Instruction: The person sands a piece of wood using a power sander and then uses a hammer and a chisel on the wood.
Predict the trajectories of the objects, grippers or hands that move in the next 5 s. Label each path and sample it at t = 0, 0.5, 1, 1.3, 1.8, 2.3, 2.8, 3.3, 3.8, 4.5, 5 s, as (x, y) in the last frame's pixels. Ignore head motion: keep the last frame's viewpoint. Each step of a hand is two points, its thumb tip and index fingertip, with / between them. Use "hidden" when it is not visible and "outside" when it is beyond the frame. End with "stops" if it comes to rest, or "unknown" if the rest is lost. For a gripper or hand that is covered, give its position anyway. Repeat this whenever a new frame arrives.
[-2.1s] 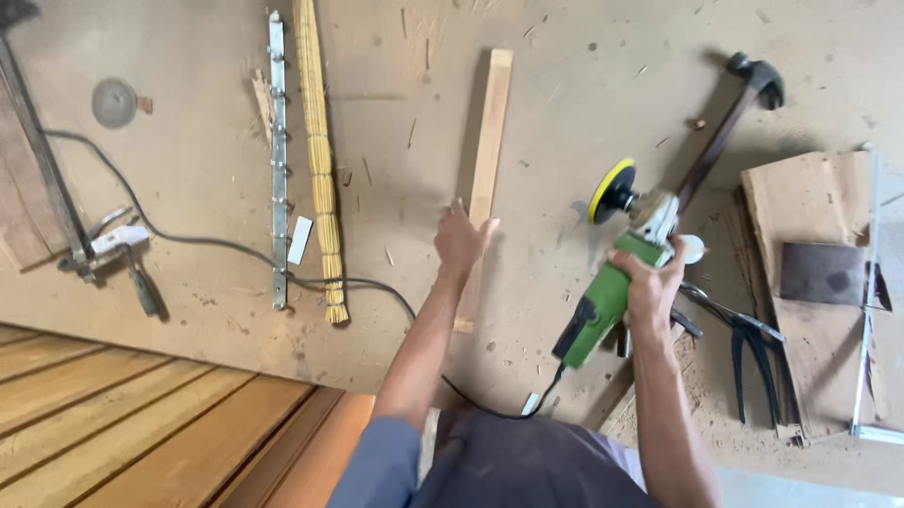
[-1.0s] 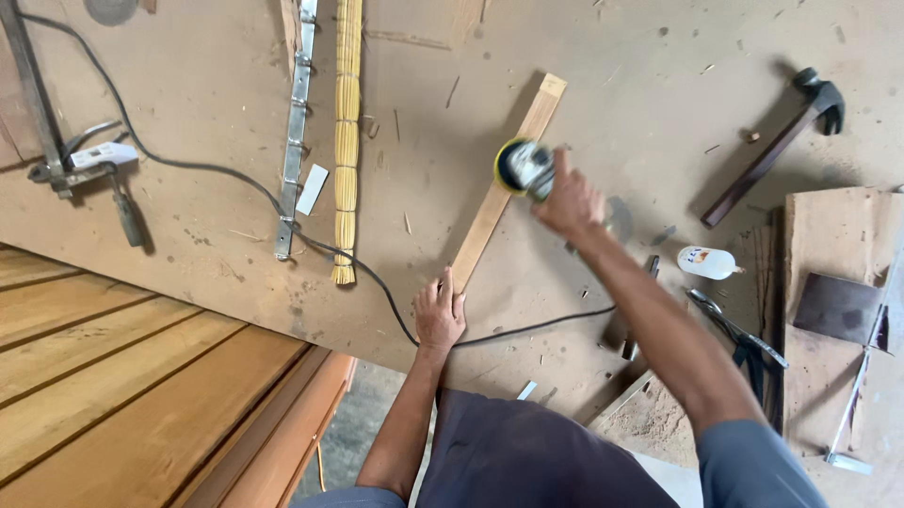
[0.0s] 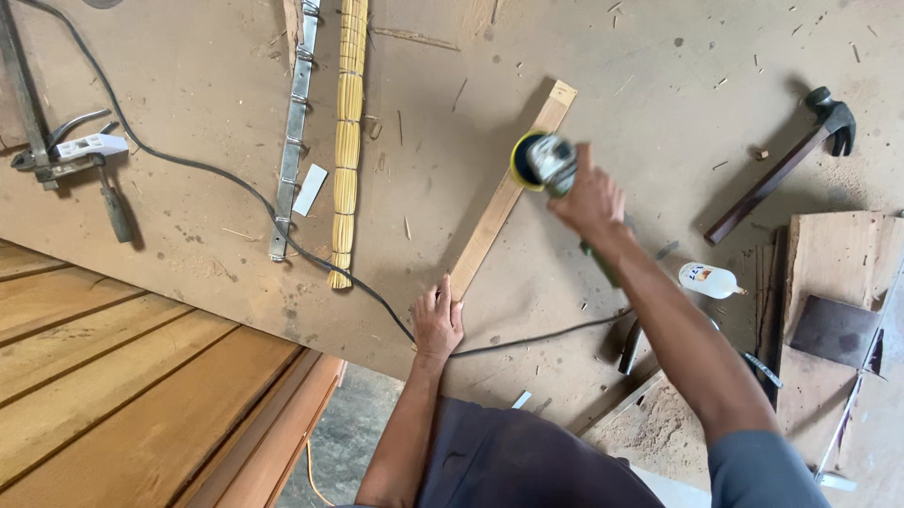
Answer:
long narrow wooden strip: (506, 198) (502, 200) (504, 199) (502, 202) (502, 200) (511, 173) (510, 183) (475, 133) (484, 122) (557, 158) (557, 166)
green power sander with yellow disc: (573, 202) (587, 186) (602, 162) (567, 221) (598, 176) (635, 265) (613, 267) (657, 306) (655, 317) (601, 281) (566, 233)
left hand: (460, 302)/(447, 274) (461, 303)/(448, 275) (459, 303)/(447, 276) (457, 301)/(447, 274) (461, 302)/(447, 275) (471, 285)/(461, 256) (476, 253)/(466, 247) (499, 166)/(497, 167) (445, 148)/(476, 91) (496, 217)/(474, 166) (463, 236)/(451, 203)
right hand: (548, 201)/(574, 148) (565, 188)/(590, 129) (577, 155)/(611, 109) (541, 224)/(567, 168) (573, 168)/(621, 111) (612, 251)/(668, 217) (597, 248)/(649, 224) (638, 286)/(704, 274) (642, 300)/(701, 288) (577, 268)/(622, 234) (540, 240)/(569, 188)

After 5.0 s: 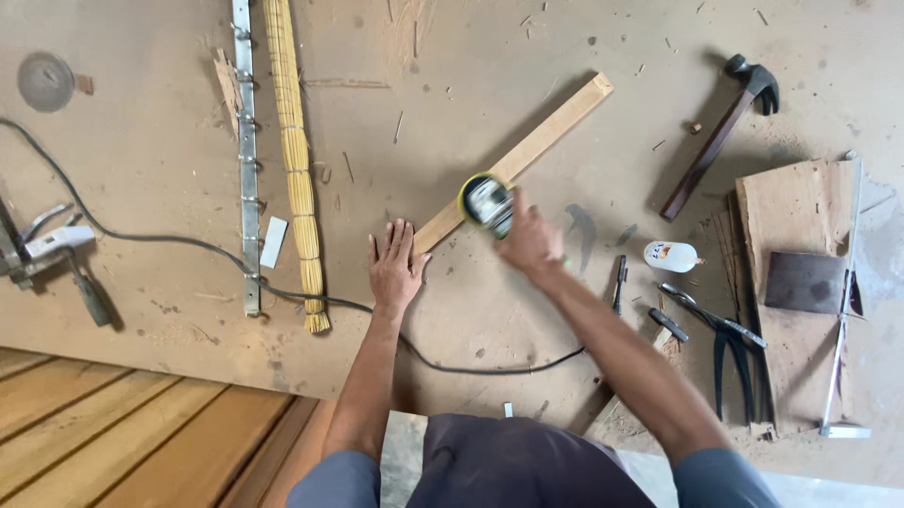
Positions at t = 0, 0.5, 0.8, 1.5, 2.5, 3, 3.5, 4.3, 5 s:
green power sander with yellow disc: (520, 233) (570, 196) (524, 226) (616, 161) (617, 183) (508, 277) (528, 249) (631, 166) (568, 219)
left hand: (428, 255)/(410, 225) (429, 254)/(413, 225) (428, 255)/(412, 226) (429, 254)/(412, 227) (422, 257)/(410, 234) (408, 272)/(403, 265) (403, 275)/(401, 267) stops
right hand: (497, 245)/(515, 190) (556, 192)/(583, 147) (501, 240)/(514, 184) (595, 152)/(639, 104) (589, 163)/(644, 131) (481, 280)/(499, 228) (505, 256)/(522, 208) (610, 153)/(653, 117) (539, 222)/(570, 168)

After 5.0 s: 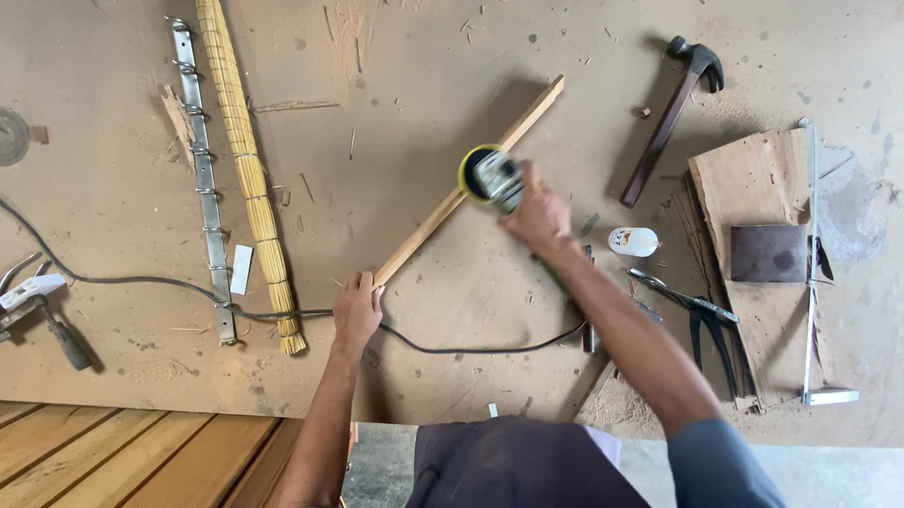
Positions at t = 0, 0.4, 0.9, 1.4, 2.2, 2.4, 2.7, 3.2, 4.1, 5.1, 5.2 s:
green power sander with yellow disc: (525, 214) (589, 152) (500, 252) (584, 162) (524, 229) (562, 179) (589, 146) (514, 233) (511, 235) (583, 112) (578, 117)
left hand: (377, 289)/(372, 285) (377, 289)/(372, 286) (378, 291)/(374, 287) (379, 281)/(368, 274) (365, 268)/(367, 290) (360, 267)/(368, 287) (363, 266)/(361, 296) (360, 265)/(366, 289) (379, 273)/(390, 290) stops
right hand: (498, 221)/(521, 165) (568, 143)/(608, 105) (479, 270)/(485, 213) (561, 149)/(605, 110) (498, 234)/(521, 181) (533, 173)/(571, 124) (572, 135)/(603, 92) (492, 247)/(500, 196) (484, 249)/(503, 186) (560, 102)/(597, 58) (554, 107)/(592, 59)

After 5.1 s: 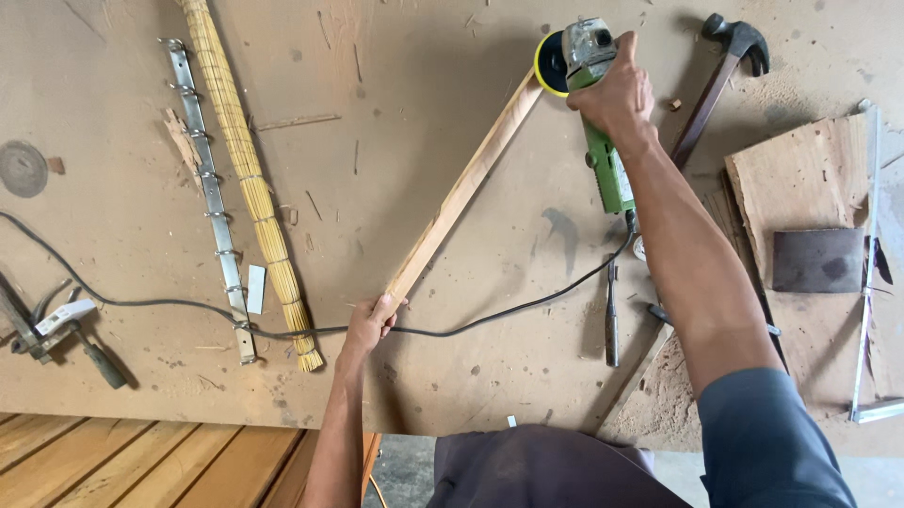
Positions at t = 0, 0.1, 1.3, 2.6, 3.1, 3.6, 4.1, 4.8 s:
long narrow wooden strip: (469, 181) (469, 181) (462, 180) (458, 188) (458, 184) (455, 185) (447, 177) (431, 212)
green power sander with yellow disc: (600, 113) (595, 118) (547, 236) (595, 128) (505, 235) (604, 120) (557, 333) (527, 410)
left hand: (388, 293)/(407, 305) (387, 293)/(406, 305) (385, 281)/(393, 303) (380, 283)/(382, 313) (383, 286)/(385, 312) (380, 284)/(385, 289) (349, 297)/(345, 278) (489, 502)/(483, 479)
right hand: (575, 103)/(615, 52) (568, 108)/(610, 52) (514, 244)/(544, 173) (569, 120)/(603, 69) (484, 265)/(484, 195) (574, 98)/(630, 56) (555, 300)/(580, 288) (537, 362)/(533, 352)

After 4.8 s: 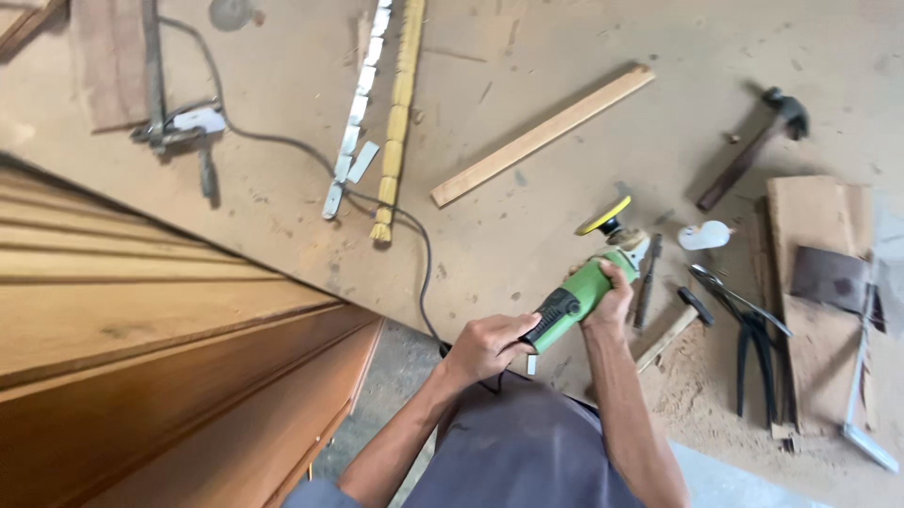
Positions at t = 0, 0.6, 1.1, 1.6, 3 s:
green power sander with yellow disc: (586, 286) (588, 269) (619, 274) (633, 253) (673, 118)
left hand: (535, 348)/(540, 320) (568, 327)/(555, 283) (597, 341)/(587, 293) (565, 299)/(564, 295) (513, 163)/(512, 144)
right hand: (599, 262)/(594, 261) (595, 273)/(587, 261) (644, 255)/(641, 241) (662, 232)/(638, 231) (649, 99)/(706, 70)

